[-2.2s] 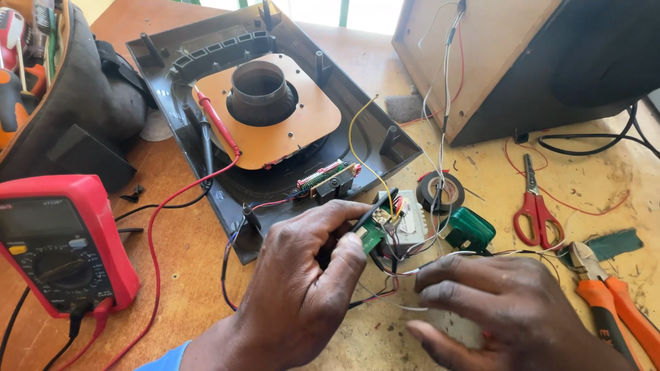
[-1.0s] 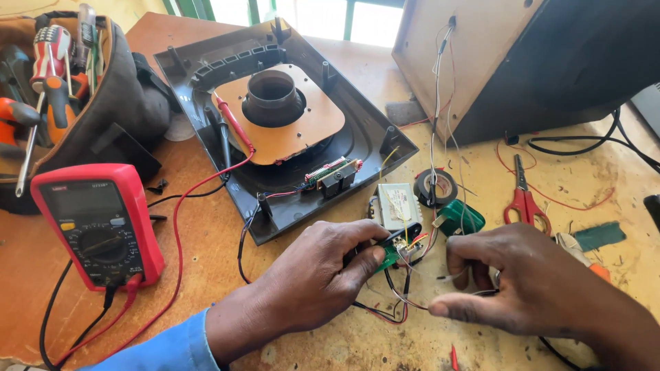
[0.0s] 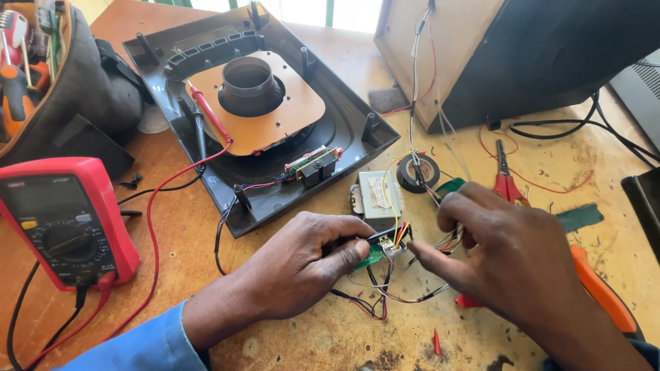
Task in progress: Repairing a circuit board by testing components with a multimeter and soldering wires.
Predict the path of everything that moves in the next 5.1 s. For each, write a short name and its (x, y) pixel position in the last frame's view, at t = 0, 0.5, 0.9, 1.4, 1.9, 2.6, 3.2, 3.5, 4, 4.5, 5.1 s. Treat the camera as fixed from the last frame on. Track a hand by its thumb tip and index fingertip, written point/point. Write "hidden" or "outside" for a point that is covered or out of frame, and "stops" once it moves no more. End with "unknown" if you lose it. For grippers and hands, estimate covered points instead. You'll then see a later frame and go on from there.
left hand: (371, 249)/(377, 256) (378, 251)/(370, 253) (383, 244)/(369, 242) (357, 248)/(356, 247) (365, 245)/(363, 237) (380, 256)/(376, 246) (249, 312)/(254, 309) (9, 279)/(1, 260) (42, 256)/(61, 253) (37, 244)/(39, 244) (32, 248)/(56, 234)
right hand: (408, 250)/(450, 239) (428, 243)/(445, 213) (415, 242)/(416, 224) (405, 251)/(411, 244) (415, 240)/(421, 223) (408, 232)/(424, 235) (385, 238)/(395, 233) (192, 255)/(182, 235) (57, 205)/outside (58, 201)/(13, 164) (68, 200)/(6, 162)

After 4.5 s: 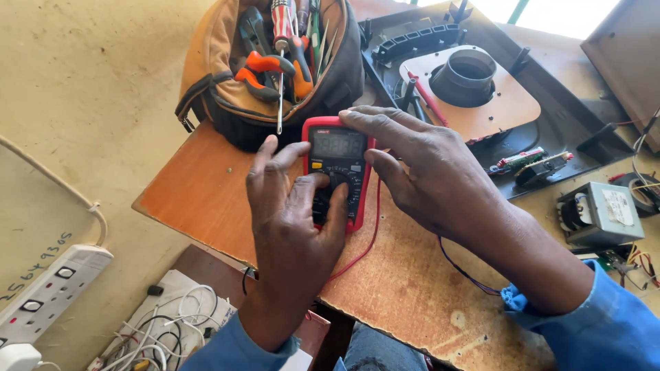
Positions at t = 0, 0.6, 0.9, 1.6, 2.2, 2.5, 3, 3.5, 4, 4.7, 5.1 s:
red digital multimeter: (337, 173) (339, 173) (342, 171) (341, 173) (343, 174) (338, 174) (338, 178) (344, 180) (395, 192) (487, 242) (487, 242)
red test probe: (427, 100) (427, 100) (427, 100) (427, 100) (428, 94) (419, 87) (619, 15) (558, 170) outside outside outside
black test probe: (419, 109) (419, 109) (419, 109) (419, 109) (419, 109) (409, 109) (603, 95) (579, 232) outside hidden hidden
left hand: (343, 182)/(328, 182) (339, 184)/(346, 178) (345, 185)/(348, 179) (351, 189)/(349, 178) (351, 193)/(351, 182) (343, 197)/(347, 180) (372, 197)/(329, 150) (352, 187)/(279, 118) (412, 204)/(345, 129) outside outside
right hand: (369, 151)/(342, 115) (373, 152)/(343, 113) (374, 150)/(344, 112) (519, 114)/(499, 101) (422, 110)/(444, 95) (428, 112)/(440, 109) (627, 58)/(612, 54) (585, 206)/(566, 206) outside outside outside

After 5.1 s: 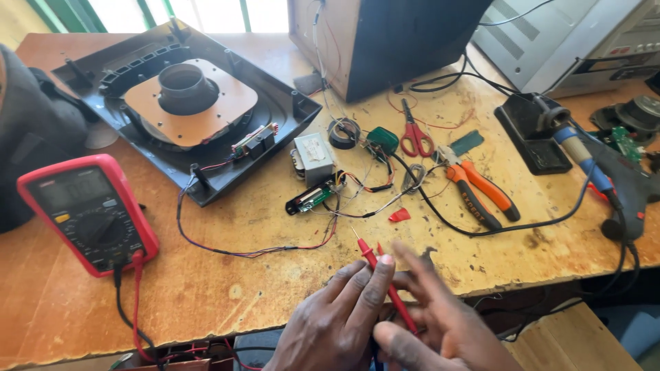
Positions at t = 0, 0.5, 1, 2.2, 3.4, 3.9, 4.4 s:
red test probe: (388, 286) (381, 275) (375, 270) (424, 192) (390, 192) (401, 212) (411, 231)
black test probe: hidden (356, 336) (341, 327) (390, 246) (373, 263) (377, 260) (368, 274)
green power plug with black cord: (382, 141) (384, 140) (397, 137) (415, 166) hidden hidden outside
left hand: (383, 306)/(385, 260) (381, 292)/(373, 249) (370, 286)/(368, 240) (414, 204)/(411, 168) (378, 201)/(374, 173) (391, 212)/(397, 223) (392, 222)/(400, 201)
right hand: (387, 329)/(391, 245) (377, 145)/(385, 122) (391, 118)/(410, 126) (413, 196)/(437, 171) unknown

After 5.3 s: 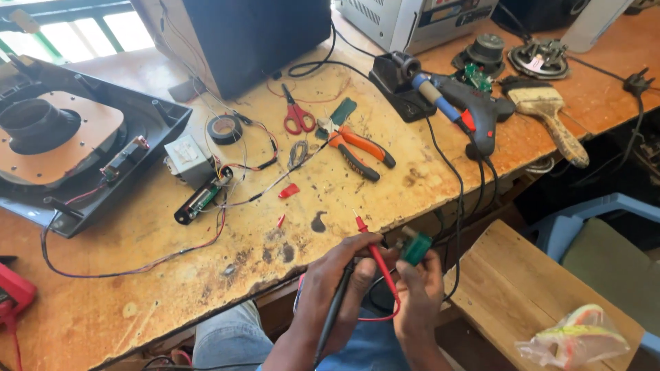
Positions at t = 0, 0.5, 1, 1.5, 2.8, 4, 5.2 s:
red test probe: (377, 257) (408, 271) (425, 290) (420, 290) (285, 193) (242, 226) (107, 228)
black test probe: (336, 302) (370, 323) (382, 336) (377, 342) (173, 282) hidden hidden
green power plug with black cord: (415, 249) (418, 236) (407, 231) (397, 235) hidden hidden hidden
left hand: (372, 261)/(382, 237) (408, 285)/(413, 257) (423, 299)/(424, 269) (419, 302)/(420, 267) (173, 258)/(199, 210) (161, 217)/(172, 223) (121, 209)/(127, 210)
right hand: (401, 264)/(409, 247) (411, 245)/(425, 233) (403, 245)/(414, 228) (390, 241)/(401, 231) (294, 223)/(290, 196) (266, 244)/(261, 232) unknown

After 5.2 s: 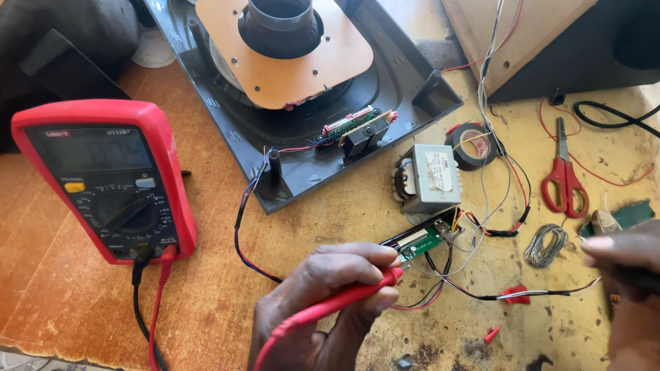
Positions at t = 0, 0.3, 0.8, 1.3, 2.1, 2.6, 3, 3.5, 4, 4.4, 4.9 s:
red test probe: (351, 296) (356, 289) (358, 286) (365, 297) (374, 310) (379, 301) stops
black test probe: hidden (523, 232) (516, 249) (520, 250) (515, 251) (493, 243) stops
left hand: (391, 290)/(384, 280) (389, 280)/(386, 269) (390, 279)/(387, 268) (396, 282)/(397, 265) (396, 288)/(397, 259) (402, 279)/(399, 264) stops

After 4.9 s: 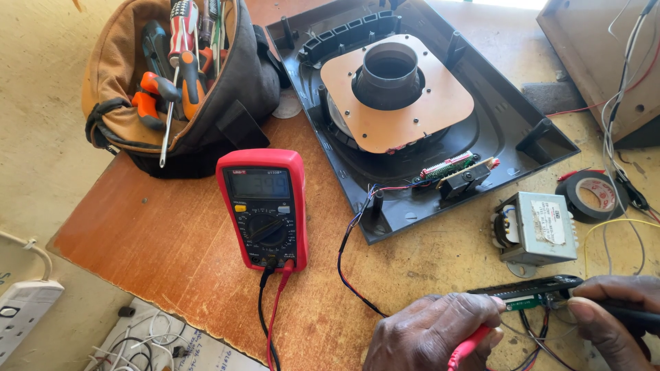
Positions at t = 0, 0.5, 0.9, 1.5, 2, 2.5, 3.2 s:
small green circuit board with black faceplate: (524, 297) (521, 296) (520, 296) (520, 295) (519, 295) (543, 298) (543, 298)
red test probe: (471, 343) (465, 345) (464, 345) (461, 345) (462, 345) (450, 346) (423, 200)
black test probe: (625, 312) (636, 318) (639, 322) (650, 325) (649, 324) outside (432, 256)
left hand: (500, 324)/(498, 312) (499, 329)/(500, 309) (499, 327)/(499, 313) (499, 331)/(498, 319) (500, 331)/(498, 319) (502, 338)/(494, 329) (446, 224)/(416, 253)
right hand: (573, 303)/(580, 295) (574, 301)/(575, 294) (573, 312)/(572, 295) (574, 313)/(570, 295) (574, 313)/(568, 294) (595, 311)/(589, 300) (457, 338)/(466, 307)

